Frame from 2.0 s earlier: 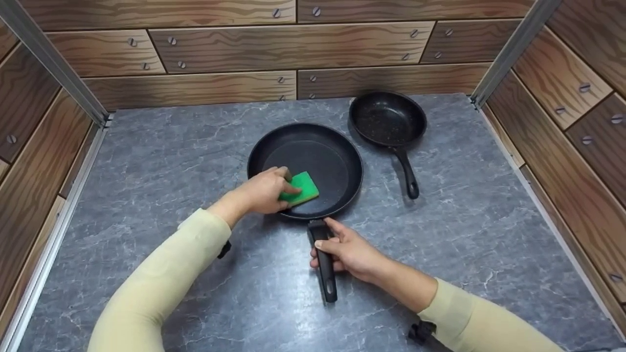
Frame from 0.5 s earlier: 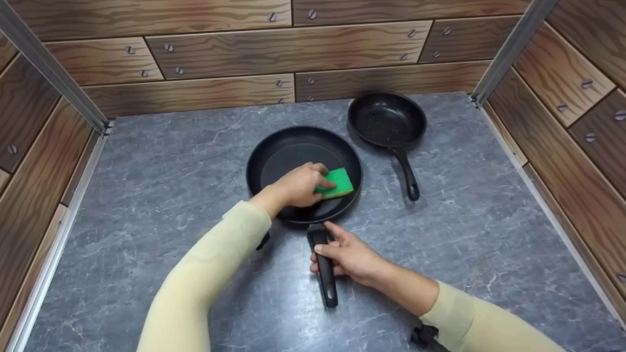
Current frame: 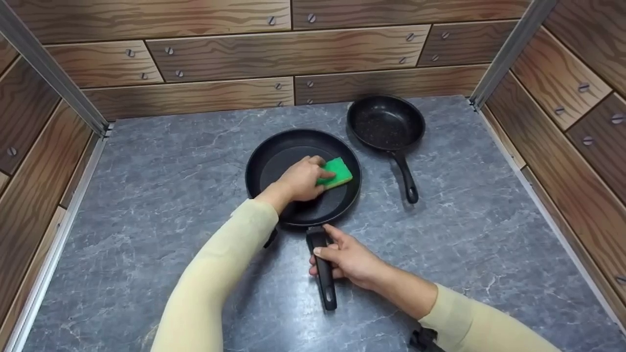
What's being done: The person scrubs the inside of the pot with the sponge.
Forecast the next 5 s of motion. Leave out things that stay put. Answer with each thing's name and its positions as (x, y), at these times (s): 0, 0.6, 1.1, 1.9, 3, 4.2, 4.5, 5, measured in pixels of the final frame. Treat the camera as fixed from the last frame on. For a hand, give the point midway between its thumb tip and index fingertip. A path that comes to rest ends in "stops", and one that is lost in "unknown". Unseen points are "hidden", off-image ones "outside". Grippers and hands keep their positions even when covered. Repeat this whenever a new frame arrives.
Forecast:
green and yellow sponge: (333, 174) (321, 160) (306, 155) (285, 159) (252, 165) (194, 204) (194, 205) (190, 207)
left hand: (340, 185) (331, 171) (318, 167) (297, 173) (267, 173) (212, 209) (213, 210) (236, 206)

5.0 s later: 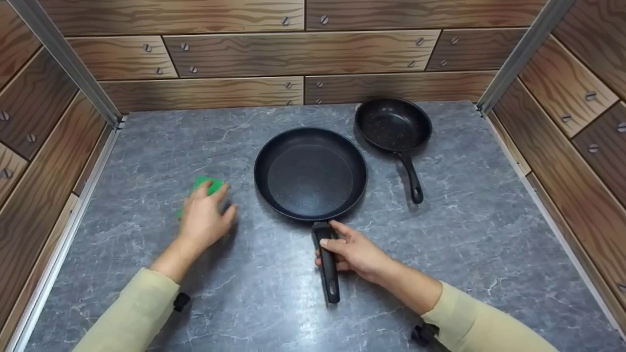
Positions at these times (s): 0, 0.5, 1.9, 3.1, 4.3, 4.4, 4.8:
large black frying pan: (311, 174) (311, 174) (307, 168) (257, 142) (244, 134) stops
left hand: (244, 199) (282, 208) (295, 222) (244, 186) (233, 172) (240, 169) (295, 152)
right hand: (336, 234) (369, 214) (357, 217) (304, 184) (296, 173) (306, 169) (374, 148)

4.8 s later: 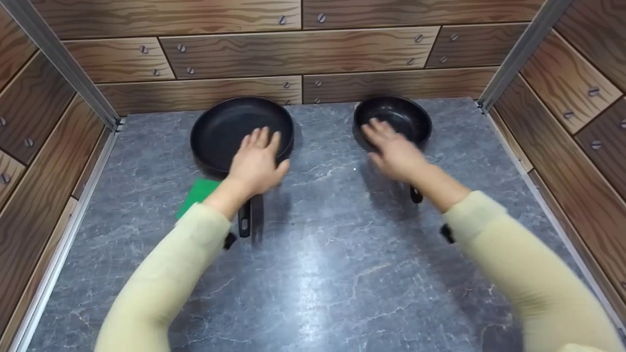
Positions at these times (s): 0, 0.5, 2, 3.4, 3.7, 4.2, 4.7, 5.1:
small black speckled frying pan: (393, 123) (393, 123) (392, 124) (369, 143) (362, 147) (353, 154) (344, 161) (339, 166)
left hand: (294, 152) (357, 147) unknown
right hand: (373, 147) (428, 147) (425, 162) (404, 183) (398, 187) (388, 195) (382, 204) (378, 209)

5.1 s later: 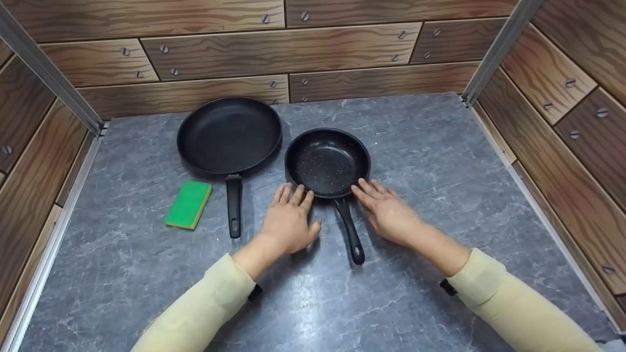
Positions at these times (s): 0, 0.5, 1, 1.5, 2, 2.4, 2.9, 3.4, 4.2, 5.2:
green and yellow sponge: (188, 204) (188, 204) (188, 204) (188, 204) (188, 204) (188, 204) (190, 202) (191, 202) (193, 201) (209, 167)
small black speckled frying pan: (328, 163) (323, 168) (319, 173) stops
left hand: (325, 210) (321, 216) (318, 223) (317, 223) (295, 205) (244, 187) (203, 194) (207, 203) (207, 204) (222, 174)
right hand: (367, 204) (364, 209) (361, 215) (361, 211) (360, 210) (354, 218) (347, 223) stops

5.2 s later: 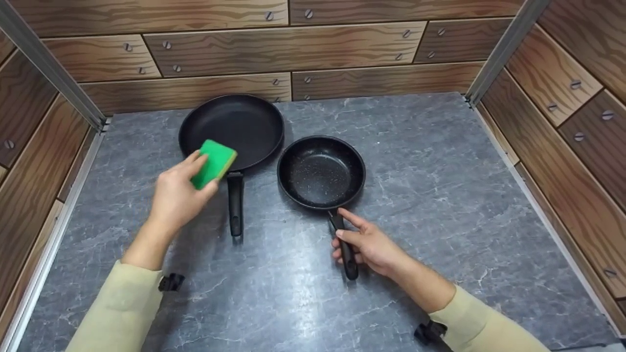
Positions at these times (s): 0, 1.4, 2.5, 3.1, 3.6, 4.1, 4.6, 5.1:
green and yellow sponge: (211, 164) (310, 181) (330, 195) (342, 190) (348, 182) (348, 177) (348, 167) (346, 163)
left hand: (223, 172) (317, 191) (338, 202) (350, 196) (355, 188) (358, 183) (358, 171) (357, 177)

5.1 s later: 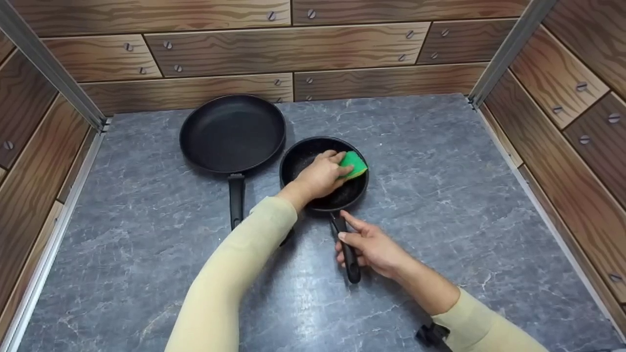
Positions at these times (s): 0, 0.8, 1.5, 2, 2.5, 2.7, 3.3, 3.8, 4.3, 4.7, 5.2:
green and yellow sponge: (349, 165) (340, 161) (337, 159) (327, 150) (316, 147) (315, 147) (311, 148) (310, 148) stops
left hand: (360, 179) (349, 176) (346, 172) (337, 165) (328, 161) (327, 162) (320, 162) (317, 163) (316, 166) stops

